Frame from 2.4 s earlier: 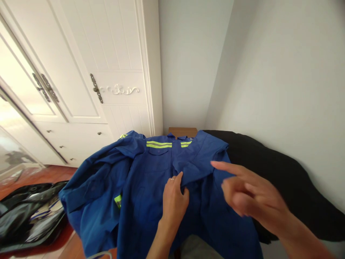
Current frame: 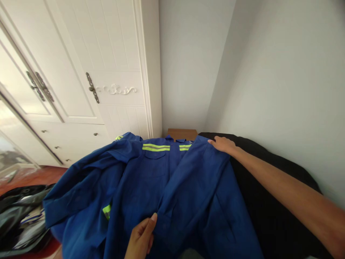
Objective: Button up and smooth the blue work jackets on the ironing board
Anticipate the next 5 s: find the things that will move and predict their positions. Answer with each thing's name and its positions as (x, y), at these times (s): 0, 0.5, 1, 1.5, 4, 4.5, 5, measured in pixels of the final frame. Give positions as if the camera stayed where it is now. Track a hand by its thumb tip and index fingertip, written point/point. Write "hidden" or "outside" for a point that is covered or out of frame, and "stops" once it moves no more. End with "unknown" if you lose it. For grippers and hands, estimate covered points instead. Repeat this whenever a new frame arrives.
blue work jacket with reflective stripes: (177, 196) (177, 198) (171, 202) (171, 202) (172, 202) (171, 197) (170, 194)
left hand: (157, 215)/(152, 238) (149, 221)/(149, 241) (92, 211)/(92, 210) (69, 220)/(52, 222) (166, 169)/(169, 168) (120, 179)/(119, 169) (124, 173)/(118, 161)
right hand: (208, 139)/(214, 142) (220, 141)/(222, 144) (173, 177)/(177, 176) (126, 150)/(115, 143) (167, 160)/(168, 158) (159, 172)/(158, 166) (156, 149)/(159, 147)

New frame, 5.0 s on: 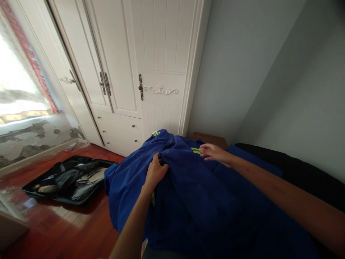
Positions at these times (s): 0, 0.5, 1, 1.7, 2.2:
blue work jacket with reflective stripes: (205, 198) (203, 192) (204, 188) (205, 191) (205, 198)
left hand: (165, 165)/(159, 152) (162, 161)/(164, 163) (160, 161)/(160, 161) (158, 156)/(160, 153) (159, 155)/(160, 152)
right hand: (197, 150)/(198, 148) (174, 134)/(177, 135) (181, 135)/(180, 140) (198, 167)/(195, 166) (254, 238)/(222, 198)

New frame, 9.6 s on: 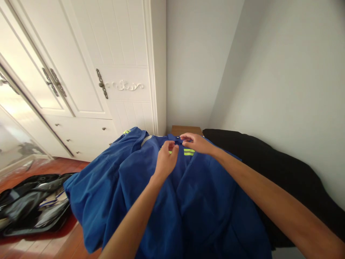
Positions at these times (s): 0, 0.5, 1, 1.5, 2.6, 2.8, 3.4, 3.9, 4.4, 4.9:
left hand: (176, 145)/(176, 143) (175, 147)/(171, 142) (166, 134)/(166, 133) (166, 135)/(167, 137) (167, 137)/(167, 135) (168, 136)/(167, 134) (176, 144)/(172, 138) (152, 182)/(150, 173) (115, 219)/(102, 208) outside
right hand: (184, 143)/(179, 137) (185, 146)/(189, 141) (194, 138)/(194, 132) (191, 137)/(190, 138) (190, 139)/(192, 139) (191, 139)/(192, 137) (182, 143)/(186, 139) (181, 169)/(180, 157) (208, 255)/(192, 235) outside

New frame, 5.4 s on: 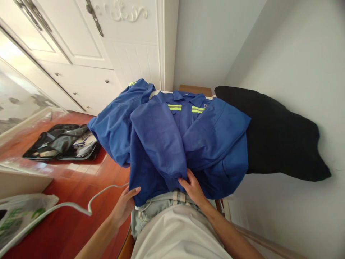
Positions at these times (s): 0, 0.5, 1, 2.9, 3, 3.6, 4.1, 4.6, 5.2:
left hand: (142, 187)/(144, 181) (147, 191)/(148, 186) (145, 194)/(154, 186) unknown
right hand: (180, 178)/(178, 174) (185, 186)/(187, 182) (181, 203)/(181, 183) (196, 201)/(185, 191) (198, 202)/(187, 190) unknown

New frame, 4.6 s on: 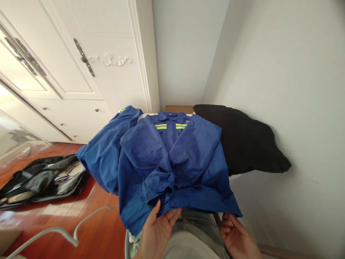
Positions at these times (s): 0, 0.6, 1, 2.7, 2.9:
blue work jacket with reflective stripes: (172, 164) (174, 164) (174, 162) (164, 155) (161, 132)
left hand: (164, 201)/(168, 197) (165, 192)/(174, 191) (163, 191)/(173, 189) (132, 181)/(121, 173) (123, 131)/(95, 122)
right hand: (230, 217)/(228, 218) (205, 216)/(209, 192) (210, 209)/(210, 189) (184, 154)/(174, 160) (179, 120)/(172, 124)

